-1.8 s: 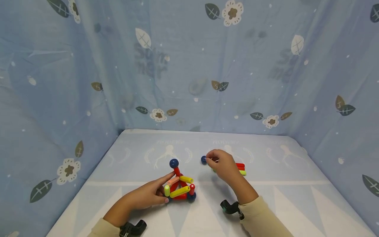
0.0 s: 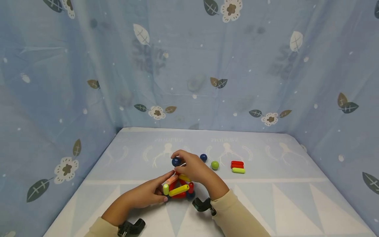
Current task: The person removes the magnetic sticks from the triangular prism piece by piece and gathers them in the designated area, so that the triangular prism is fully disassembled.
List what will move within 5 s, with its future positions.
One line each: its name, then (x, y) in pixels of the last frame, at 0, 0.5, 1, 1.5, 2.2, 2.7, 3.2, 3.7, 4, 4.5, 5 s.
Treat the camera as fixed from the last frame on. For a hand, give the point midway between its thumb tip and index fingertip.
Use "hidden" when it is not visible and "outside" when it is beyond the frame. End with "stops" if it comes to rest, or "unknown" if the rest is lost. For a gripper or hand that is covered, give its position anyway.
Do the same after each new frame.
dark blue magnetic ball: (176, 161) (179, 161) (180, 159) (185, 156) (214, 152) (212, 156) (210, 159) (209, 163) stops
right hand: (171, 164) (173, 163) (174, 161) (179, 157) (210, 151) (209, 155) (207, 158) (212, 164) (213, 170) (211, 172) (209, 169)

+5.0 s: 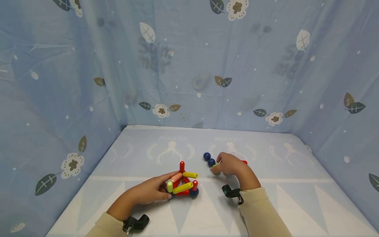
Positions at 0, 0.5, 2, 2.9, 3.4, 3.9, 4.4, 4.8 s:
short red magnetic stick: (182, 167) (182, 167) (184, 166) (199, 156) (215, 153) (234, 152) (244, 156) (245, 158)
right hand: (213, 168) (191, 164) (181, 167) (198, 157) (216, 153) (235, 153) (246, 157) (247, 159)

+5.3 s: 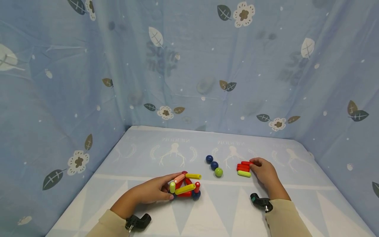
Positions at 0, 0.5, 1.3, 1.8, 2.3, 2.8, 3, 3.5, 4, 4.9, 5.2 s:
long yellow magnetic stick: (193, 176) (193, 176) (193, 176) (192, 176) (195, 173) (197, 174) (197, 175) (198, 175) (199, 178) (218, 166) (231, 162)
right hand: (249, 164) (250, 164) (225, 158) (193, 173) (195, 174) (198, 177) (199, 178) (199, 178) (201, 178) (221, 166) (235, 161)

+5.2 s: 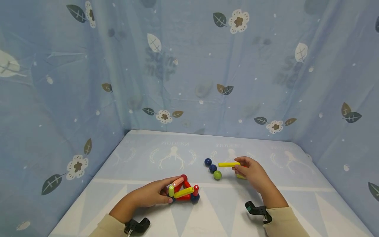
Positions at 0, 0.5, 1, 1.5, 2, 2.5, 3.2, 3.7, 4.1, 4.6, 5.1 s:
long yellow magnetic stick: (229, 165) (253, 163) (266, 169) (269, 171) stops
short red magnetic stick: (196, 190) (196, 190) (196, 190) (196, 190) (196, 190) (196, 190) (196, 190) (196, 189) (197, 189) (202, 188) (205, 190)
right hand: (233, 164) (258, 163) (274, 169) (278, 172) (280, 172) (265, 160) (209, 175) (190, 191) (191, 192) (199, 189) (204, 192)

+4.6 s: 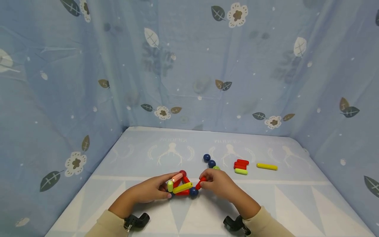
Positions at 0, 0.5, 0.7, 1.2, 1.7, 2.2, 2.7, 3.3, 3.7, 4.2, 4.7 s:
short red magnetic stick: (201, 183) (204, 186) (206, 184) (229, 174) (242, 175) stops
long yellow magnetic stick: (182, 188) (182, 188) (182, 188) (182, 188) (182, 188) (182, 188) (182, 188) (182, 189) (183, 189) (184, 191) (203, 176)
right hand: (198, 184) (202, 187) (205, 185) (229, 175) (243, 176) (245, 174) (208, 177) (181, 193) (182, 191) (184, 190) (205, 173)

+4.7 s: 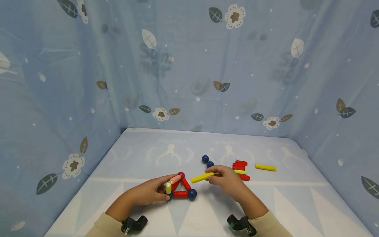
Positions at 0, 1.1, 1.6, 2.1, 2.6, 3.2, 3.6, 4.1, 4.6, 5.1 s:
long yellow magnetic stick: (203, 177) (259, 168) (269, 173) stops
right hand: (204, 175) (264, 167) (276, 173) (278, 173) (279, 172) (232, 172) (205, 179) (184, 180) (168, 185) (170, 184)

